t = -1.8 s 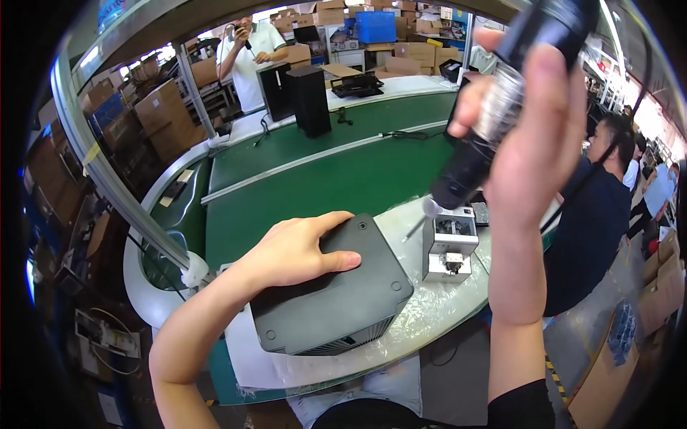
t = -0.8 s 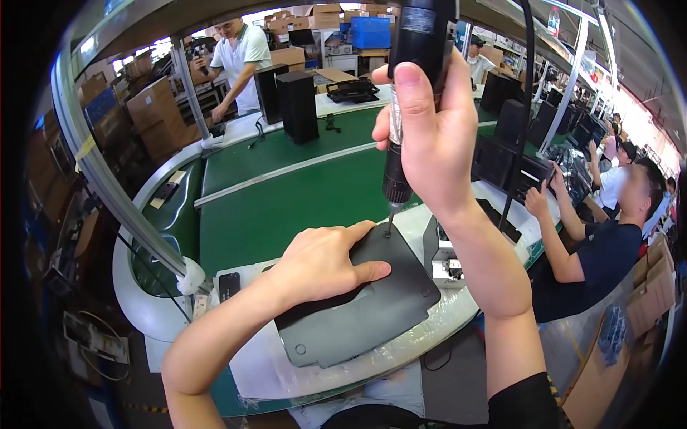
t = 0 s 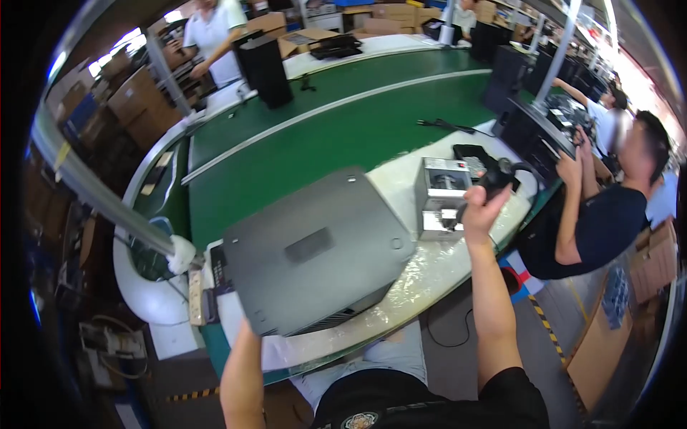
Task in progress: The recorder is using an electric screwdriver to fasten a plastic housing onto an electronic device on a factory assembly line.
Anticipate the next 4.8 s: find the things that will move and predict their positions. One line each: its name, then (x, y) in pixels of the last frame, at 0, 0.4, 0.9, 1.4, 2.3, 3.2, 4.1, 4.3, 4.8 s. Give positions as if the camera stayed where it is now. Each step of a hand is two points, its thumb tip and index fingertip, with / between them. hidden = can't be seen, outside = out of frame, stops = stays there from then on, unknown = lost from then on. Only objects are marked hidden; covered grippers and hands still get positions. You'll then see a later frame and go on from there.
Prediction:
black electric screwdriver: (485, 189) (541, 219) (374, 211) (239, 231) (404, 192) (452, 228) (215, 256) (208, 262) (198, 253)
black speaker with power cord: (317, 255) (317, 276) (310, 301) (302, 321) (317, 298) (323, 279) (307, 300) (307, 299) (311, 305)
left hand: (204, 271)/(226, 256) (281, 221)/(283, 245) (301, 300)/(281, 277) (305, 307)/(283, 277) (243, 324)/(231, 314) (281, 312)/(264, 295) (291, 309)/(271, 294) (293, 309)/(273, 294) (287, 308)/(270, 293)
right hand: (472, 186)/(497, 170) (559, 218)/(547, 188) (373, 236)/(389, 141) (227, 251)/(244, 189) (391, 218)/(410, 131) (475, 224)/(460, 170) (190, 278)/(220, 206) (191, 285)/(215, 226) (188, 289)/(206, 228)

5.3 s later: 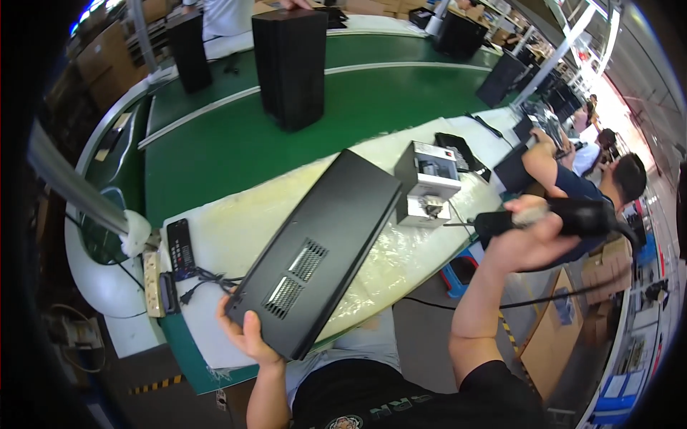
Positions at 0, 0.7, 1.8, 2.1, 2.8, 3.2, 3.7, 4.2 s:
black electric screwdriver: (547, 218) (455, 196) (162, 288) (166, 286) (266, 219) (464, 221) (349, 241) (341, 240)
black speaker with power cord: (317, 252) (301, 250) (307, 297) (303, 304) (324, 262) (281, 174) (246, 81) (278, 94)
left hand: (249, 315)/(228, 292) (238, 306)/(223, 290) (272, 302)/(245, 285) (272, 304)/(245, 286) (287, 325)/(263, 281) (272, 220)/(269, 207) (232, 61)/(239, 76) (299, 38)/(295, 41)
right hand: (556, 215)/(564, 197) (443, 214)/(473, 185) (165, 350)/(162, 223) (166, 345)/(163, 242) (279, 299)/(255, 127) (486, 216)/(464, 198) (352, 231)/(341, 224) (337, 226)/(327, 225)

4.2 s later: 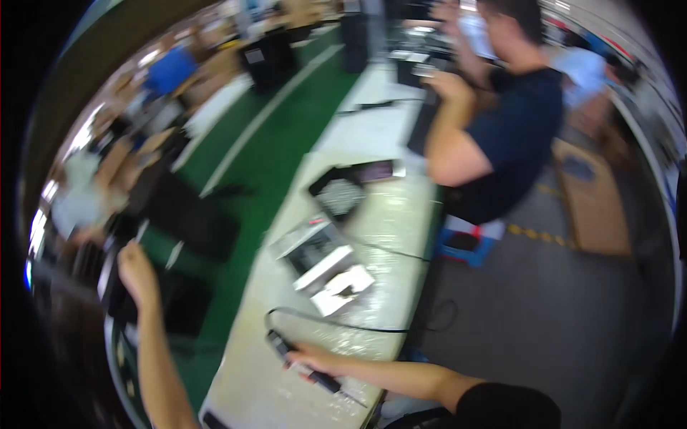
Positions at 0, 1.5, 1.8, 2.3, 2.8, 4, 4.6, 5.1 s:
black electric screwdriver: (303, 361) (345, 384) (409, 337) (348, 237) (239, 354) (182, 405) (292, 313) (337, 265)
black speaker with power cord: (163, 295) (138, 305) stops
black speaker with power cord: (185, 212) (194, 324) (267, 402) (296, 419) (289, 400) (325, 403) (312, 410) (325, 398)
left hand: (131, 244)/(133, 246) (101, 344)/(118, 367) outside outside outside/(227, 421) (284, 414)/(267, 391) outside outside
right hand: (287, 357)/(284, 358) (333, 389)/(315, 384) (418, 334)/(395, 314) (330, 253)/(346, 213) (254, 385)/(246, 324) outside/(170, 374) (279, 331)/(286, 266) (333, 274)/(342, 229)

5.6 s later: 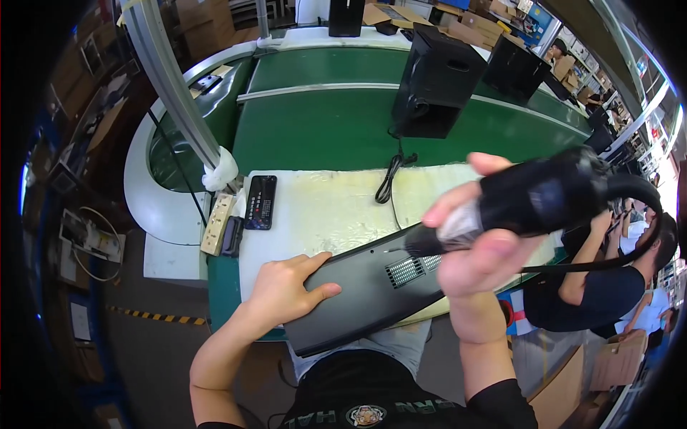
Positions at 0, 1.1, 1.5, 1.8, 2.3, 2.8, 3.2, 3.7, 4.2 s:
black electric screwdriver: (499, 209) (409, 170) (590, 234) (570, 229) (569, 216) (623, 95) (596, 72) (642, 173) (551, 217)
black speaker with power cord: (370, 290) (373, 290) (372, 281) (336, 281) (454, 232) (460, 228) (460, 227) (455, 224) (415, 222)
left hand: (337, 291)/(327, 257) (337, 292)/(324, 257) (270, 254)/(294, 264) (214, 231)/(234, 258) (492, 202)/(474, 150) (504, 204)/(484, 160) (503, 202)/(482, 159) (409, 119)/(424, 157) (346, 172)/(356, 185)
right hand: (517, 244)/(526, 155) (380, 219)/(412, 147) (617, 248)/(609, 195) (574, 224)/(591, 223) (569, 213)/(585, 204) (646, 86)/(641, 71) (608, 59)/(602, 37) (650, 176)/(653, 160) (544, 217)/(564, 213)

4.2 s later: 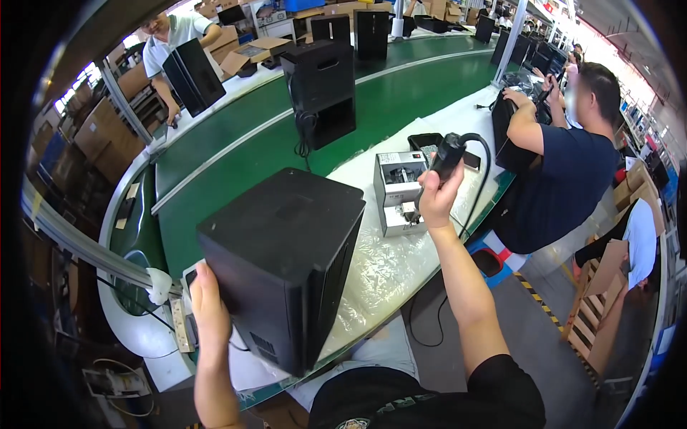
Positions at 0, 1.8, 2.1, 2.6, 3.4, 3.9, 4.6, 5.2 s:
black electric screwdriver: (442, 166) (228, 165) (274, 121) (438, 172) (218, 242) (202, 251) (244, 242) (444, 181)
black speaker with power cord: (284, 263) (308, 263) (309, 266) (307, 257) (315, 270) (319, 297) (315, 271) (316, 257)
left hand: (201, 261)/(225, 259) (292, 264)/(275, 242) (278, 272)/(259, 246) (272, 323)/(251, 308) (283, 312)/(264, 303) (285, 310)/(269, 302) (283, 308)/(268, 298) (270, 313)/(257, 303)
right hand: (433, 173)/(457, 153) (221, 196)/(243, 138) (264, 163)/(289, 109) (429, 174)/(456, 155) (209, 262)/(222, 187) (194, 288)/(209, 207) (240, 272)/(254, 190) (438, 181)/(464, 162)

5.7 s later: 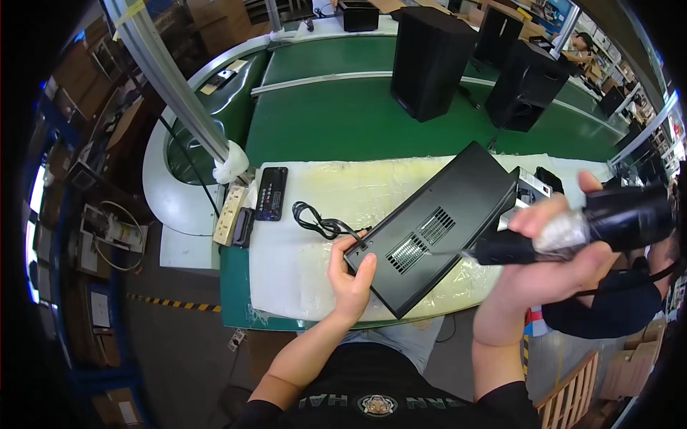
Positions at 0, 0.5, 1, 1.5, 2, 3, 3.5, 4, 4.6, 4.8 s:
black electric screwdriver: (574, 228) (432, 184) (401, 183) (374, 176) (528, 271) (465, 278) stops
black speaker with power cord: (429, 228) (393, 271) (397, 269) (413, 252) (431, 228) (373, 106) (369, 74) (375, 74) stops
left hand: (373, 256)/(362, 237) (375, 257)/(363, 238) (375, 256)/(362, 240) (377, 256)/(363, 239) (370, 290)/(364, 245) (329, 129)/(338, 124) (341, 51)/(350, 61) (346, 89)/(350, 88) (332, 138)/(325, 136) (345, 146)/(342, 139)
right hand: (608, 242)/(580, 173) (405, 245)/(417, 136) (365, 246)/(373, 159) (356, 233)/(381, 149) (547, 282)/(532, 241) (473, 275)/(454, 270) (477, 273)/(452, 277) (479, 270)/(453, 272) (478, 266)/(462, 258) (481, 269)/(464, 261)

